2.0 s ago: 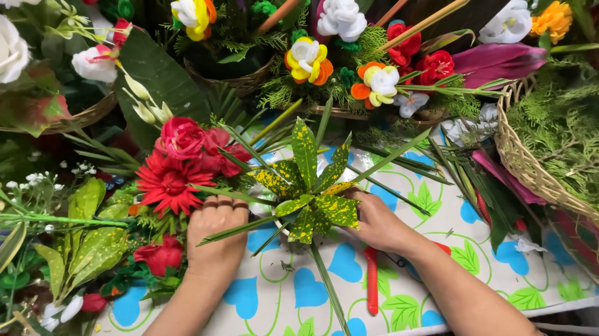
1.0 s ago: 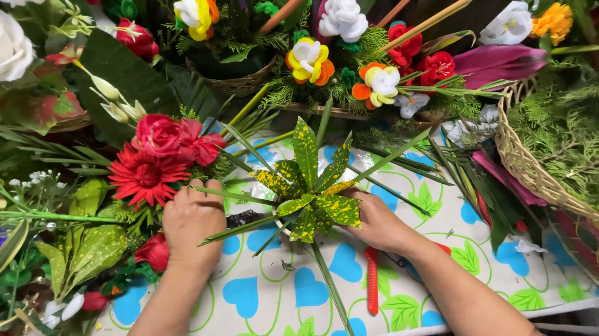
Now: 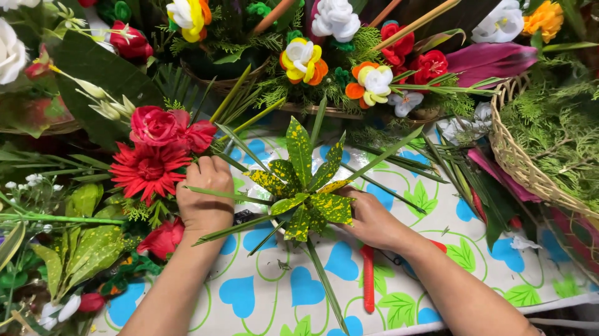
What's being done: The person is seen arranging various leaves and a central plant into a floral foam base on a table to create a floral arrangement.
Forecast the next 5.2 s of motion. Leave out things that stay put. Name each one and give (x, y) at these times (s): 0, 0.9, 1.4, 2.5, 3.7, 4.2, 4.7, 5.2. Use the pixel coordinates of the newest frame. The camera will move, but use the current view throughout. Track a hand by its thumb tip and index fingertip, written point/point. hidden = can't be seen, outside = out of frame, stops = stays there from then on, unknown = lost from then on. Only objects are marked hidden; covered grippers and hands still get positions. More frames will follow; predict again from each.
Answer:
left hand: (215, 169)/(212, 165) (259, 191)/(255, 197) (264, 197)/(267, 213) (262, 211)/(269, 212) (277, 215)/(275, 195) (278, 211)/(287, 182) stops
right hand: (324, 214)/(322, 201) (325, 213)/(326, 202) (339, 220)/(336, 202) (328, 213)/(331, 200) (319, 198)/(319, 194) (342, 204)/(332, 184) (410, 169)/(412, 165) (399, 172)/(405, 173)

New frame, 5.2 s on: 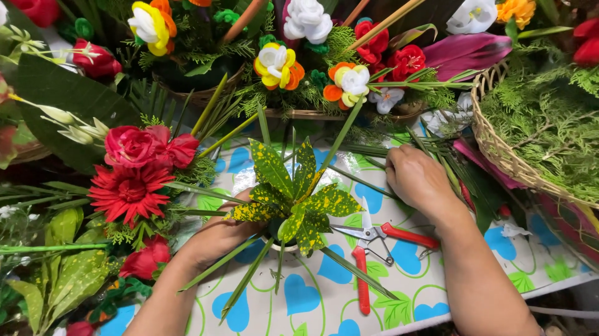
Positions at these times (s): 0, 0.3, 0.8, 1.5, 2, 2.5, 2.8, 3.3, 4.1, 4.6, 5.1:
short narrow green leaf strip: hidden (368, 162) (366, 165) (353, 178) (351, 181) (354, 185) (352, 179) (349, 181) (346, 183) (344, 183) (340, 181)
left hand: (265, 218)/(277, 193) (266, 220)/(275, 191) (272, 225)/(282, 194) (274, 224)/(284, 195) (274, 223)/(283, 194) (279, 224)/(283, 192) (277, 225)/(283, 192) (271, 222)/(279, 185) (275, 222)/(278, 206) (278, 225)/(279, 206) (278, 229)/(274, 192)
right hand: (389, 169)/(395, 169) (378, 170)/(377, 162) (365, 166)/(355, 167) (345, 182)/(338, 179) (342, 191)/(338, 186) (343, 199)/(336, 195) (336, 201)/(332, 188) (331, 205)/(333, 189) (332, 191)/(329, 189) (328, 193)/(327, 193) (322, 194)/(320, 193)

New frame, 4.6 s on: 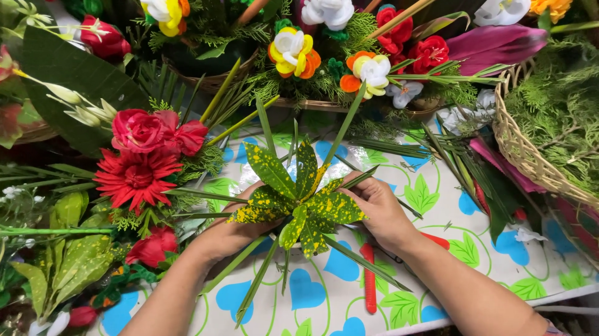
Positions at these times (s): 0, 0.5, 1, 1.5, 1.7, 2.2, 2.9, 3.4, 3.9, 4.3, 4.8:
long narrow green leaf strip: (347, 163) (347, 163) (347, 163) (347, 163) (347, 163) (347, 163) (367, 167) (351, 182) (334, 190) (346, 192) (379, 168)
left hand: (286, 220)/(287, 201) (285, 224)/(282, 185) (286, 221)/(284, 184) (281, 223)/(279, 199) (277, 224)/(280, 203) (282, 231)/(279, 203) (281, 225)/(279, 211) (285, 225)/(276, 217) (281, 224)/(277, 213) (288, 220)/(286, 203) (283, 221)/(278, 214)
right hand: (338, 189)/(336, 189) (332, 190)/(329, 189) (329, 194)/(327, 192) (351, 188)/(347, 163) (357, 175)/(353, 158) (379, 167)/(370, 154) (383, 178)/(383, 175) (367, 200)/(354, 200) (339, 213)/(334, 233) (345, 205)/(338, 223) (375, 169)/(366, 170)

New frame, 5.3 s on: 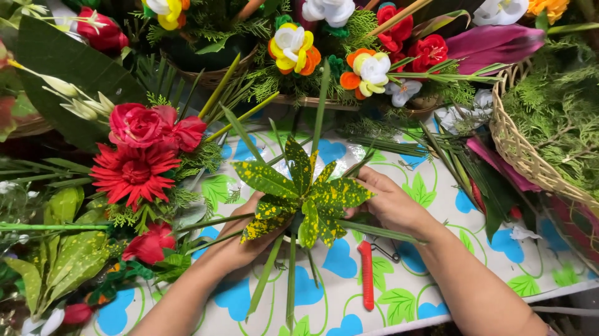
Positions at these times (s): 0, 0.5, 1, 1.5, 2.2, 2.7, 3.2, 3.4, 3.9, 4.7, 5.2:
long narrow green leaf strip: (388, 154) (397, 143) (405, 144) (390, 151) (391, 154) (394, 158) (394, 162) (393, 162) stops
left hand: (288, 219)/(278, 203) (289, 207)/(279, 194) stops
right hand: (350, 183)/(339, 183) (382, 151)/(373, 155) (391, 150)/(381, 153) (371, 165)/(362, 165) (354, 175)/(348, 171) (351, 180)/(346, 183) (343, 187)/(344, 197) (343, 187)/(344, 194) (347, 189)/(345, 190) (346, 189)/(343, 190) (344, 193)/(340, 186)

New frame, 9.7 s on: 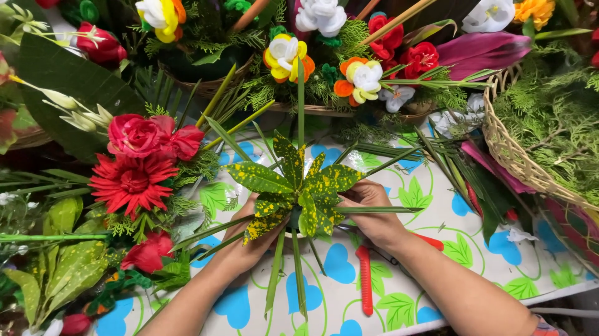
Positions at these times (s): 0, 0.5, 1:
long narrow green leaf strip: (385, 165) (374, 169) (382, 180)
right hand: (341, 201)/(338, 191) (334, 205)/(331, 192) (376, 157)/(378, 180)

